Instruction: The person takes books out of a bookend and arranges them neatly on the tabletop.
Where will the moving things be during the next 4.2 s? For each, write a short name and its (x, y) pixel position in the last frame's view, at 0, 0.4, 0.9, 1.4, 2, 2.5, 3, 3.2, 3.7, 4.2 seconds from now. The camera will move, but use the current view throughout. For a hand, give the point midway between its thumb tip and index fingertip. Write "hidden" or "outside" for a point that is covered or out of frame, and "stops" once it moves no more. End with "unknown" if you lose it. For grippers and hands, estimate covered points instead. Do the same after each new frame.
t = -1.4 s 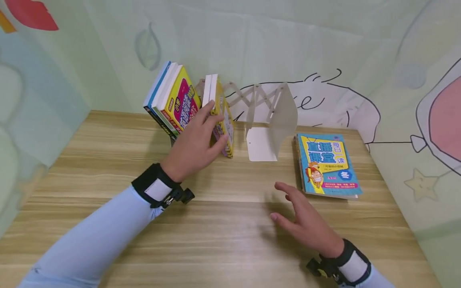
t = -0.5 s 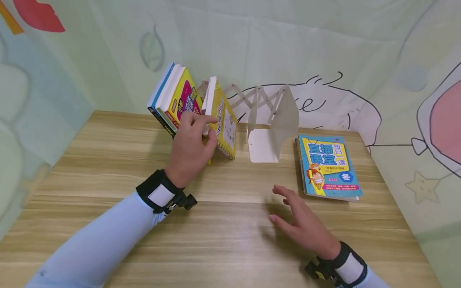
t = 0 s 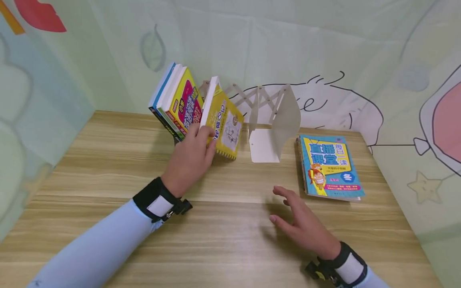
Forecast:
yellow Diary of a Wimpy Kid book: (223, 122) (221, 132) (226, 149) (250, 193) (259, 199) (302, 168) (334, 161) (338, 161) (331, 167) (328, 165)
left hand: (207, 138) (199, 140) (200, 160) (219, 203) (228, 205) (212, 181) (211, 182) (211, 183) (208, 183) (213, 191)
right hand: (262, 200) (263, 200) (264, 196) (268, 192) (274, 200) (312, 181) (342, 172) (347, 171) (347, 171) (325, 181)

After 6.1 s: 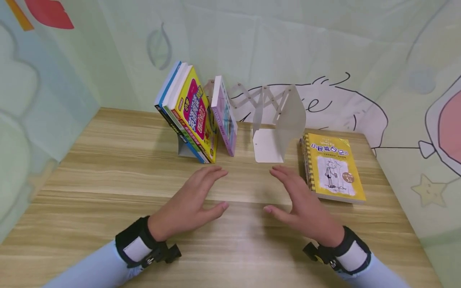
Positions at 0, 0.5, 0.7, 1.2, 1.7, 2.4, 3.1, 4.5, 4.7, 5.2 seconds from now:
purple book with whale picture: (225, 116) (225, 116) (225, 116) (226, 116) (225, 120) (217, 140) (253, 198) (345, 156) (339, 166) (337, 167)
left hand: (220, 186) (219, 181) (218, 165) (222, 122) (219, 123) (209, 138) (219, 189) (228, 191) stops
right hand: (259, 188) (253, 192) (259, 191) (266, 195) (266, 198) (267, 198) (261, 196) (356, 166) (352, 170) (353, 168)

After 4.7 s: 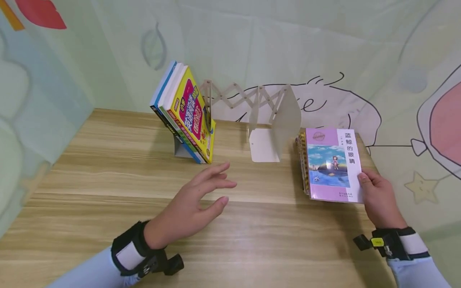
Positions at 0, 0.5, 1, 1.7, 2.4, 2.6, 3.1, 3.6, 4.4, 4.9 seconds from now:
yellow and magenta English reading book: (190, 114) (190, 114) (190, 114) (190, 114) (190, 114) (190, 114) (189, 114) (190, 115) (192, 126) (191, 145)
left hand: (224, 191) (223, 194) (225, 195) (224, 189) (224, 190) (215, 176) (179, 120) (177, 123) (173, 127) (158, 146)
right hand: (347, 168) (348, 167) (337, 169) (302, 176) (250, 197) (249, 198) (254, 202) (256, 205) (257, 208) (262, 203)

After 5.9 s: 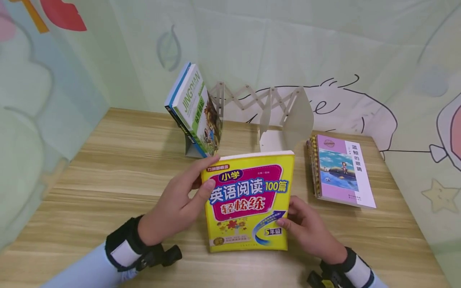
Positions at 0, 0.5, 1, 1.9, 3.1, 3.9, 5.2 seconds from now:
white and green JINGDIAN book with lion: (199, 113) (199, 113) (199, 113) (199, 113) (199, 113) (207, 119) (215, 165)
left hand: (210, 172) (206, 170) (213, 178) (229, 187) (179, 118) (194, 116) (187, 184)
right hand: (266, 209) (266, 213) (264, 212) (270, 186) (267, 195) stops

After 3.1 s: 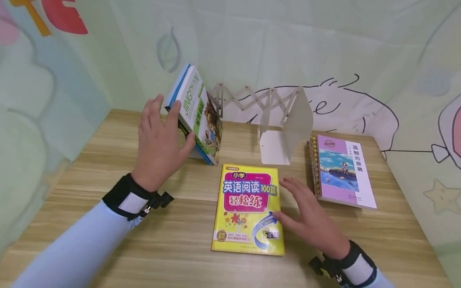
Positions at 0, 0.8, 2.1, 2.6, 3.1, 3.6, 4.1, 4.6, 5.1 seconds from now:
white and green JINGDIAN book with lion: (199, 114) (206, 120) (212, 165) (240, 216) (242, 205) (253, 206) (248, 206) stops
left hand: (178, 119) (193, 117) (185, 185) (195, 213) (198, 168) (193, 165) (198, 170) (214, 178) unknown
right hand: (266, 195) (265, 199) (265, 198) (256, 207) (265, 209) (269, 206) (265, 206) (267, 188) (264, 182)

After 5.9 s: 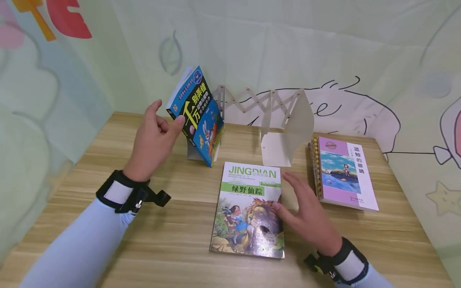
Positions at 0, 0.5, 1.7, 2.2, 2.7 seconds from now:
blue book with cartoon rabbit: (197, 116) (196, 119) (233, 206) (246, 205) (251, 208)
left hand: (164, 108) (171, 115) (191, 167) (197, 154) (204, 169)
right hand: (269, 187) (271, 191) (259, 209) (267, 215) (269, 217)

